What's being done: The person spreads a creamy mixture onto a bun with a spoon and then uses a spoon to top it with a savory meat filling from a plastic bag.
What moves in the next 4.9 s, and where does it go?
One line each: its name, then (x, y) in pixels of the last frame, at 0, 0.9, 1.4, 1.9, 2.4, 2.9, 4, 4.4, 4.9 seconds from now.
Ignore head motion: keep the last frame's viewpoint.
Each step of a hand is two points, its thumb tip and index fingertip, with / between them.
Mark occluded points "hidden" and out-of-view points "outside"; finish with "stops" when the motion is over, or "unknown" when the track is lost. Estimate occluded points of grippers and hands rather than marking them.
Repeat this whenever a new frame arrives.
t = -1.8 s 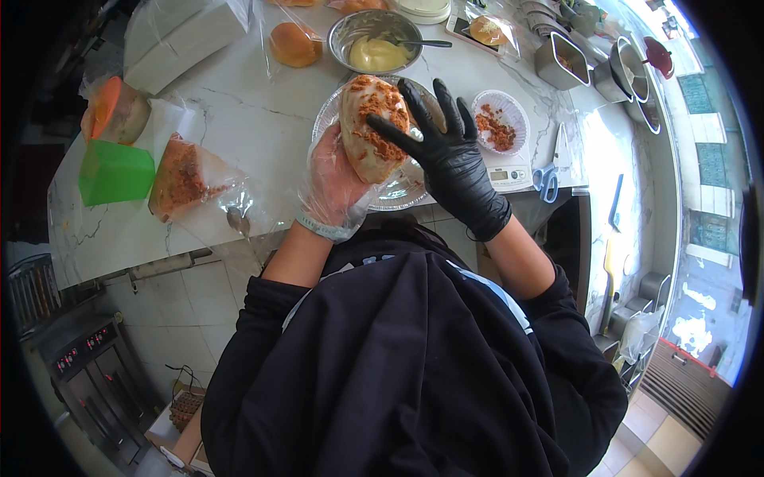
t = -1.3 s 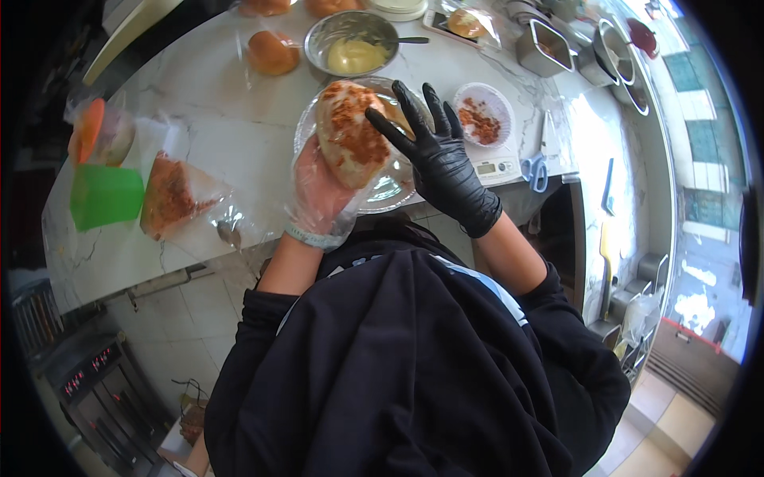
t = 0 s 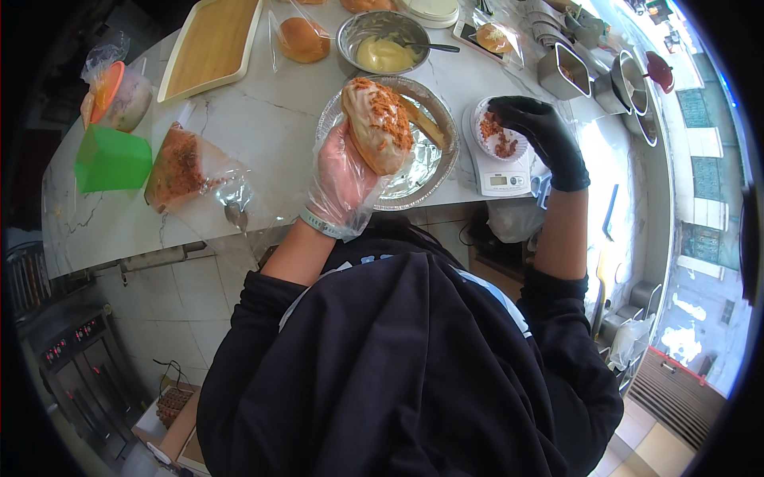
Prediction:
left hand: (348, 115)/(378, 98) (358, 110)/(386, 97) (357, 111)/(388, 100) (359, 108)/(390, 98) (356, 102)/(390, 96) (353, 101)/(392, 92) (357, 106)/(391, 95) (356, 108)/(390, 96) (347, 111)/(382, 97)
right hand: (504, 114)/(493, 101) (387, 109)/(382, 105) (385, 82)/(377, 74) (391, 90)/(378, 83) (403, 115)/(377, 98) (427, 121)/(370, 115) (438, 125)/(381, 100) (437, 146)/(381, 119) (455, 141)/(417, 104)

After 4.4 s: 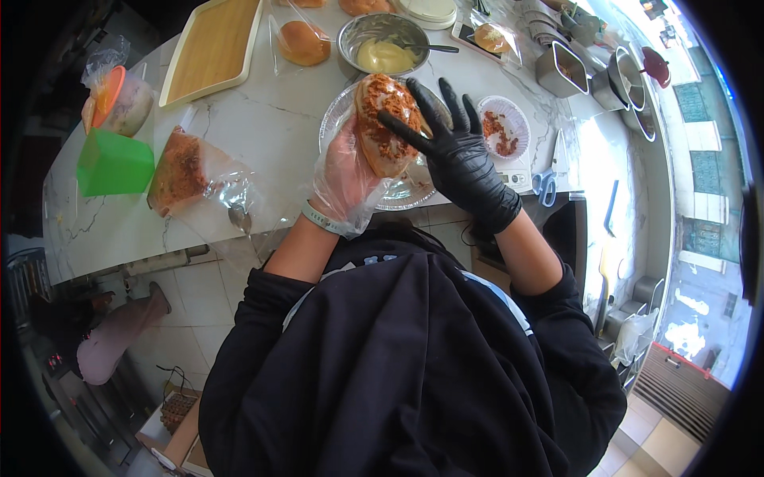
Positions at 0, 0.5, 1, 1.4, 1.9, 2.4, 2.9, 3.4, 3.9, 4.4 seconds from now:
bun topped with cream and meat floss: (387, 125) (382, 127) (370, 131) (379, 132) (389, 134) (387, 134) (392, 134) (395, 136) (393, 135) hidden
left hand: (357, 109)/(391, 97) (349, 113)/(383, 98) (340, 120)/(370, 107) (348, 119)/(379, 107) (357, 118)/(390, 108) (356, 117)/(391, 110) (359, 118)/(393, 111) stops
right hand: (438, 145)/(382, 120) (456, 140)/(418, 104) (494, 136)/(495, 116) (493, 122)/(490, 122) (479, 96)/(464, 85) (408, 90)/(401, 82) (400, 80)/(390, 76) (396, 85)/(384, 86) (410, 88)/(393, 85) (426, 89)/(378, 86)

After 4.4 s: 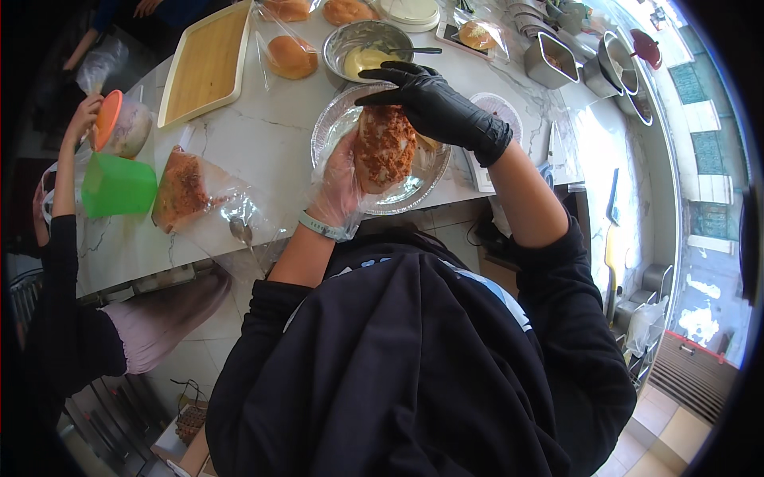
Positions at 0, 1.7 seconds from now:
right hand: (410, 93)/(362, 95) (445, 119)/(380, 99)

